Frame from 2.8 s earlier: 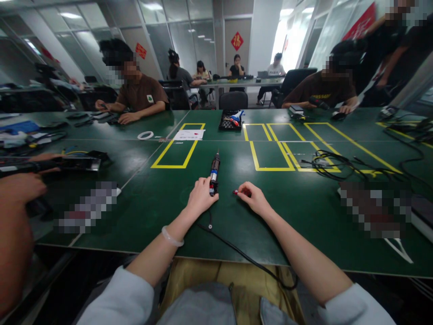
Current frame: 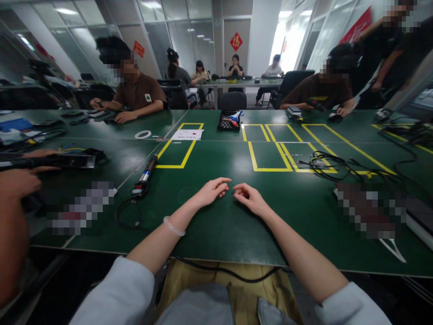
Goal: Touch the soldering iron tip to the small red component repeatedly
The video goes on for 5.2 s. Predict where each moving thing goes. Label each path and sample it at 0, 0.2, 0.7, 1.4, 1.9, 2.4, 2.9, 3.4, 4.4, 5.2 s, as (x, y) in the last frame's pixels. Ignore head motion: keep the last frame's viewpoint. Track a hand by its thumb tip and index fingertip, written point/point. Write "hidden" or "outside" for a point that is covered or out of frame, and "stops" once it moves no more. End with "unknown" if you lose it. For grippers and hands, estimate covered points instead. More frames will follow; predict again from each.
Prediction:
black corded soldering iron tool with blue label: (145, 177) (145, 177) (145, 177) (145, 177) (145, 177) (149, 173) (187, 173) (236, 175) (216, 176) (148, 174)
left hand: (226, 185)/(230, 182) (236, 190)/(239, 184) (235, 193)/(234, 194) (235, 197)/(233, 193) (217, 191)/(219, 186) (154, 189)/(144, 183) (192, 190)/(184, 183) (238, 199)/(231, 184) (213, 194)/(208, 178) (148, 189)/(137, 180)

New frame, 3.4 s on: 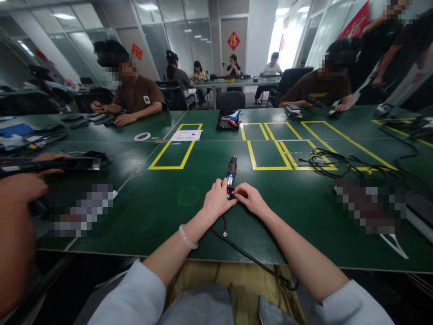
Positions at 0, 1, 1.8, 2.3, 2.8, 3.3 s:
black corded soldering iron tool with blue label: (231, 175) (211, 176) (145, 176) stops
left hand: (236, 199)/(229, 184) (211, 194)/(206, 178) (146, 191)/(136, 183) (169, 180)/(166, 181) (232, 191)/(235, 187) (231, 190)/(230, 194)

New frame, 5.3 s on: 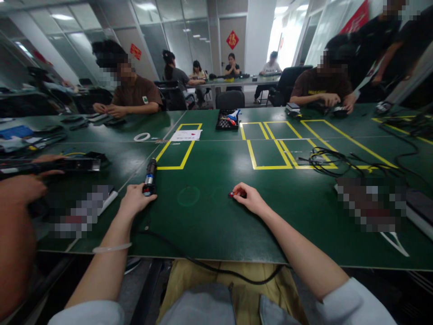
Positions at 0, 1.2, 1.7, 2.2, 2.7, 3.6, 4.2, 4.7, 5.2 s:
black corded soldering iron tool with blue label: (150, 177) (231, 174) (214, 176) (153, 177) (146, 175) (140, 181) (140, 181) (140, 181) (157, 178)
left hand: (159, 194)/(150, 186) (235, 197)/(229, 183) (213, 196)/(207, 180) (154, 192)/(145, 183) (151, 186)/(145, 188) (234, 188)/(233, 194) (235, 195)/(233, 192) (216, 192)/(215, 184) unknown

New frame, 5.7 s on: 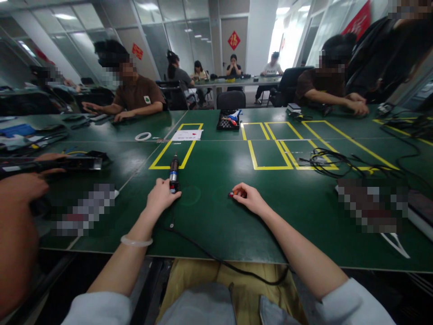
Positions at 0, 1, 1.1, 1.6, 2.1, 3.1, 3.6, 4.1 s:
black corded soldering iron tool with blue label: (174, 175) (230, 176) (230, 176) (221, 176) (155, 178) (134, 182) stops
small red component: (231, 195) (231, 194) (231, 193) hidden hidden (215, 184) (232, 195) (233, 192)
left hand: (181, 192)/(172, 184) (235, 198)/(229, 182) (236, 197)/(229, 182) (221, 197)/(216, 180) (160, 194)/(153, 183) (213, 185)/(216, 185) (233, 192)/(236, 187) (234, 195)/(232, 194)

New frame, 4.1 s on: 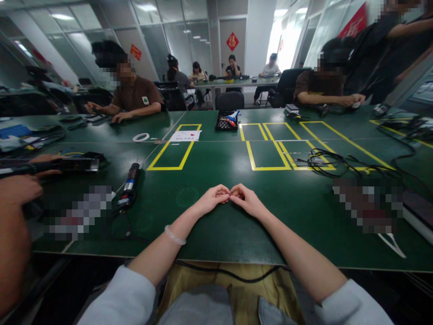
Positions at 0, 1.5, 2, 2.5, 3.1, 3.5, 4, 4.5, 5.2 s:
black corded soldering iron tool with blue label: (129, 185) (138, 182) (197, 178) (228, 179) (229, 178) (189, 179) (135, 183) stops
left hand: (231, 197)/(229, 195) (146, 199)/(137, 196) (201, 197)/(195, 186) (230, 202)/(226, 185) (230, 197)/(224, 180) (189, 196)/(182, 182) (137, 200)/(127, 190) (150, 190)/(145, 191) (233, 192)/(236, 185)

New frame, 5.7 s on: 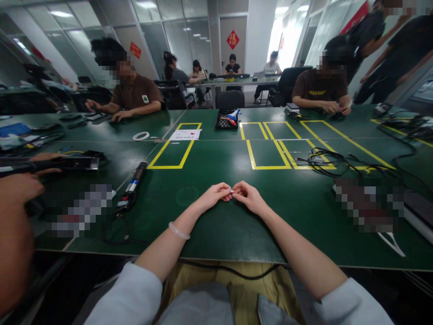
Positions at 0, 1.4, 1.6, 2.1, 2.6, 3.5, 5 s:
black corded soldering iron tool with blue label: (133, 185) (133, 185) (129, 183) (133, 182) (210, 177) (230, 176) (133, 185)
left hand: (232, 190)/(232, 192) (153, 193)/(143, 182) (135, 200)/(128, 192) (145, 201)/(136, 191) (212, 199)/(207, 182) (233, 196)/(226, 179) unknown

